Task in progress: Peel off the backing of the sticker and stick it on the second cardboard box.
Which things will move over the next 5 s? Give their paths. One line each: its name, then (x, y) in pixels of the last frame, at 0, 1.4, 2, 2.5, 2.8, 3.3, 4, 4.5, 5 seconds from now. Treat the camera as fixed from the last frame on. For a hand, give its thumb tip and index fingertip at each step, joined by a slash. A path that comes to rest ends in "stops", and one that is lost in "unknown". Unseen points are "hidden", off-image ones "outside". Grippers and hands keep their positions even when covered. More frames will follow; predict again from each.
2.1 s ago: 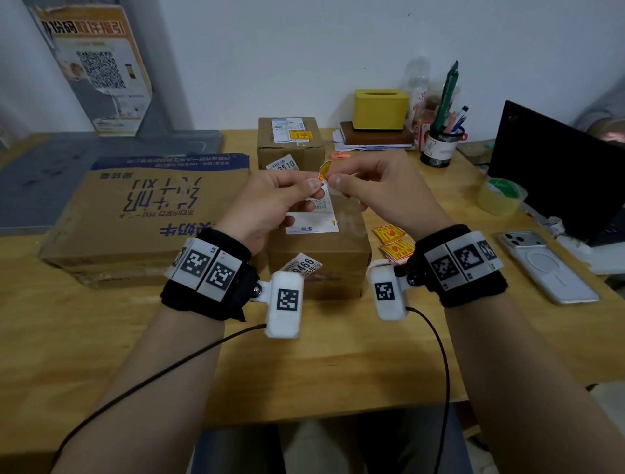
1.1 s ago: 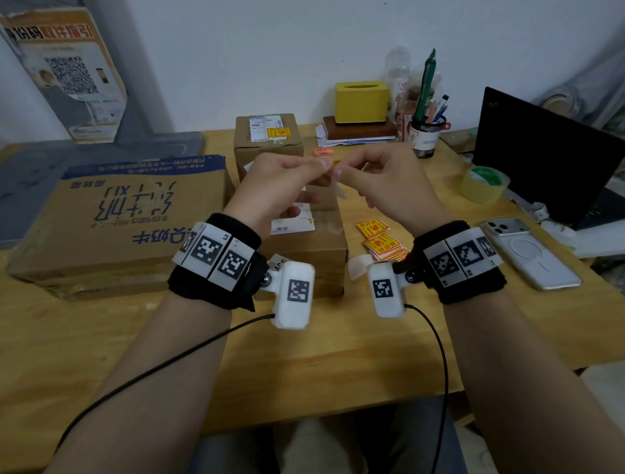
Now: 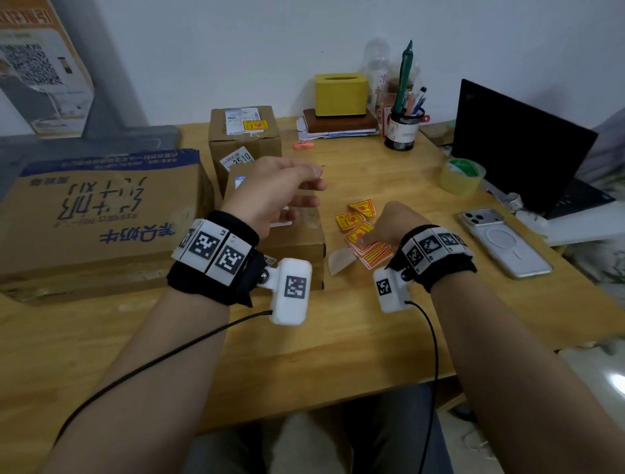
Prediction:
yellow and red fragile sticker: (359, 236) (354, 241) (359, 249) (357, 246) (369, 226) (280, 150) (264, 147) (269, 133) (267, 119)
left hand: (316, 170)/(322, 171) (303, 169)/(315, 166) (303, 168)/(316, 164) (305, 171)/(319, 164) (304, 173)/(316, 168) (259, 155)/(263, 167) (259, 143)/(245, 139) (271, 134)/(273, 123) (267, 121)/(276, 109)
right hand: (355, 244)/(380, 235) (345, 251)/(368, 244) (340, 246)/(367, 240) (352, 237)/(366, 245) (365, 219)/(371, 229) (305, 168)/(300, 167) (276, 140)/(277, 147) (278, 135)/(280, 138) (279, 112)/(269, 121)

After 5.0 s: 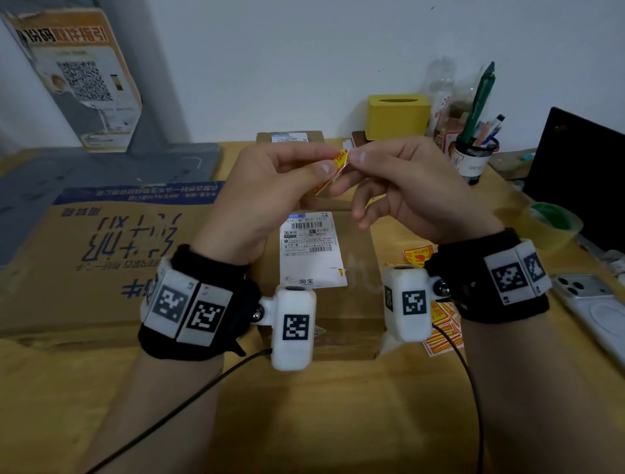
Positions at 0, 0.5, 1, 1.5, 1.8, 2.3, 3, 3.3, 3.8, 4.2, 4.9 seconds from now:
yellow and red fragile sticker: (334, 171) (335, 165) (340, 166) (340, 165) (338, 168) (334, 173) (322, 170) (316, 194) (318, 205) (344, 223) (347, 245)
white sticker backing paper: hidden hidden hidden hidden hidden (347, 175) (395, 180) hidden hidden hidden hidden
left hand: (329, 168)/(342, 153) (331, 172)/(340, 154) (336, 173)/(345, 158) (336, 171)/(353, 158) (344, 167)/(356, 157) (315, 165)/(324, 172) (289, 159)/(295, 160) (290, 168)/(292, 147) (320, 191)/(314, 157) (322, 215)/(313, 202) (322, 237)/(315, 236)
right hand: (347, 159)/(335, 172) (342, 164)/(335, 167) (348, 167)/(342, 170) (346, 164)/(338, 170) (347, 174)/(344, 179) (357, 170)/(354, 182) (405, 167)/(410, 173) (400, 169)/(393, 170) (317, 218)/(339, 239) (353, 229)/(365, 247) (359, 248)/(373, 266)

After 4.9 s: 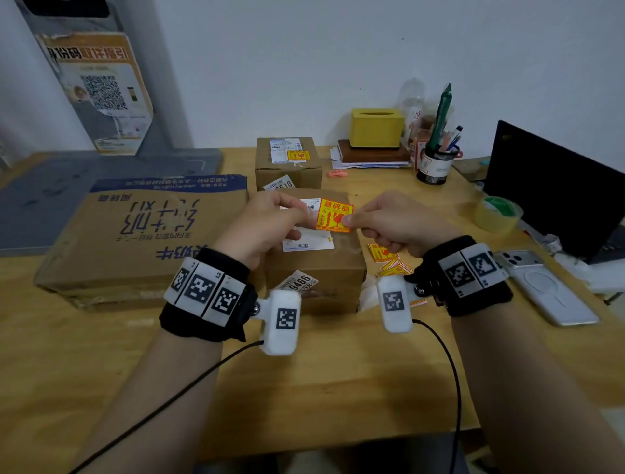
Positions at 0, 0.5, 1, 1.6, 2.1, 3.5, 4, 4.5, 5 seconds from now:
yellow and red fragile sticker: (334, 216) (329, 236) stops
left hand: (315, 208)/(310, 208) (309, 209)/(311, 210) (314, 210)/(316, 216) (320, 211)/(323, 226) (318, 212)/(319, 224) (314, 209)/(312, 218) (313, 212)/(312, 219) (316, 216)/(317, 227) (296, 221)/(303, 216)
right hand: (343, 219)/(354, 233) (336, 234)/(350, 249) (334, 238)/(352, 252) (332, 238)/(358, 239) (353, 209)/(367, 235) (339, 223)/(322, 229) (351, 223)/(329, 235) (356, 230)/(336, 243) (355, 233)/(347, 245)

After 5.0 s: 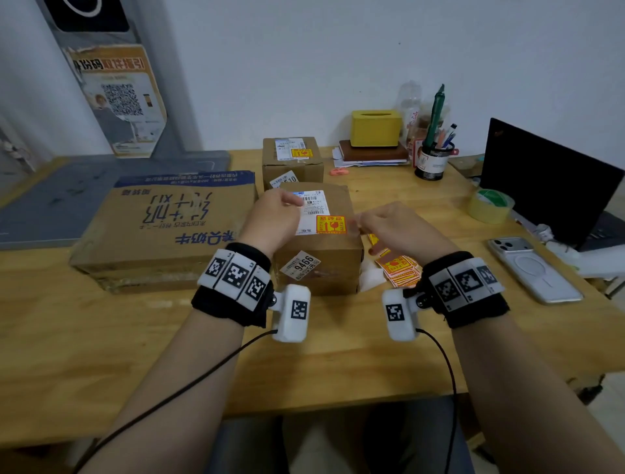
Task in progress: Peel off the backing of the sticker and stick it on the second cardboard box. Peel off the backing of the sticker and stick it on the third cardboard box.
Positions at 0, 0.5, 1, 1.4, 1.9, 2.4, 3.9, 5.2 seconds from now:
yellow and red fragile sticker: (331, 225) (358, 179) (392, 161) (383, 164) stops
small cardboard box labeled 9466: (316, 238) (342, 187) (377, 170) (373, 174) stops
large cardboard box with blue print: (166, 229) (166, 229) (166, 229) (166, 229) (166, 229) (180, 228) (291, 242) (291, 242)
left hand: (300, 208)/(306, 204) (298, 197)/(305, 169) (346, 182)/(368, 162) (349, 168)/(366, 158) (225, 198)/(233, 177) (183, 226)/(157, 226) (327, 217)/(337, 216) (357, 222)/(365, 230)
right hand: (353, 217)/(346, 230) (371, 199)/(368, 179) (388, 173)/(387, 164) (374, 183)/(368, 176) (280, 200)/(278, 199) (240, 234)/(260, 211) (396, 227)/(405, 240) (390, 260)/(410, 257)

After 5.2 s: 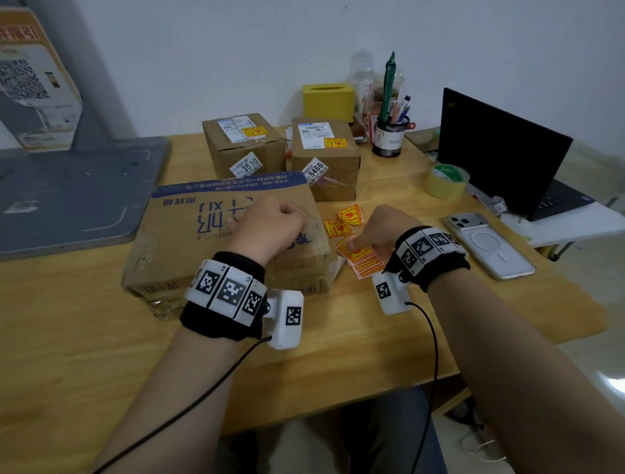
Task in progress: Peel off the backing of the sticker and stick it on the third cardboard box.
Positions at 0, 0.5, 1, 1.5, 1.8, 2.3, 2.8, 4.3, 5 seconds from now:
yellow and red fragile sticker: (352, 248) (352, 240) (357, 239) (320, 185) (312, 179) (307, 178) (299, 185) (256, 125) (251, 137)
yellow and red fragile sticker: hidden hidden hidden hidden (318, 189) (300, 182) (336, 227) hidden hidden
left hand: (304, 213)/(313, 222) (299, 212)/(307, 219) (299, 214)/(308, 222) (300, 186)/(307, 193) (296, 180)/(304, 187) (296, 185)/(303, 186) (298, 181)/(301, 189) (255, 140)/(258, 131) (245, 124)/(259, 116)
right hand: (346, 249)/(368, 243) (353, 251)/(372, 244) (358, 229)/(375, 231) (333, 173)/(327, 186) (326, 170)/(317, 182) (319, 171)/(315, 181) (301, 177)/(302, 185) (274, 139)/(270, 148) (258, 126)/(258, 133)

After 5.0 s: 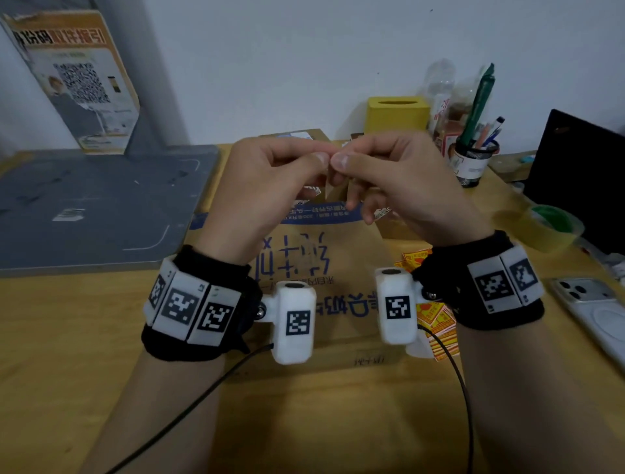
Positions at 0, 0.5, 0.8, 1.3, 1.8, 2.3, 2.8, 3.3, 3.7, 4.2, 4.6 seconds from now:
yellow and red fragile sticker: (328, 178) (342, 177) (344, 179) (345, 179) (344, 174) (327, 156) (341, 166) (320, 154) (324, 175) (321, 214) (364, 268)
white sticker backing paper: hidden hidden hidden hidden hidden hidden (351, 170) (400, 174) hidden hidden hidden
left hand: (321, 157)/(342, 150) (331, 160)/(348, 152) (331, 162)/(350, 153) (330, 160)/(350, 150) (335, 157)/(345, 162) (293, 148)/(304, 160) (314, 154)/(325, 164) (285, 147)/(295, 153) (289, 164)/(302, 155) (301, 185)/(322, 192) (313, 245)/(330, 239)
right hand: (336, 161)/(335, 169) (351, 161)/(346, 170) (351, 162)/(347, 170) (349, 162)/(347, 168) (349, 167)/(349, 174) (380, 155)/(381, 163) (355, 165)/(358, 177) (396, 157)/(408, 158) (401, 158)/(399, 151) (331, 220)/(342, 217) (371, 253)/(370, 267)

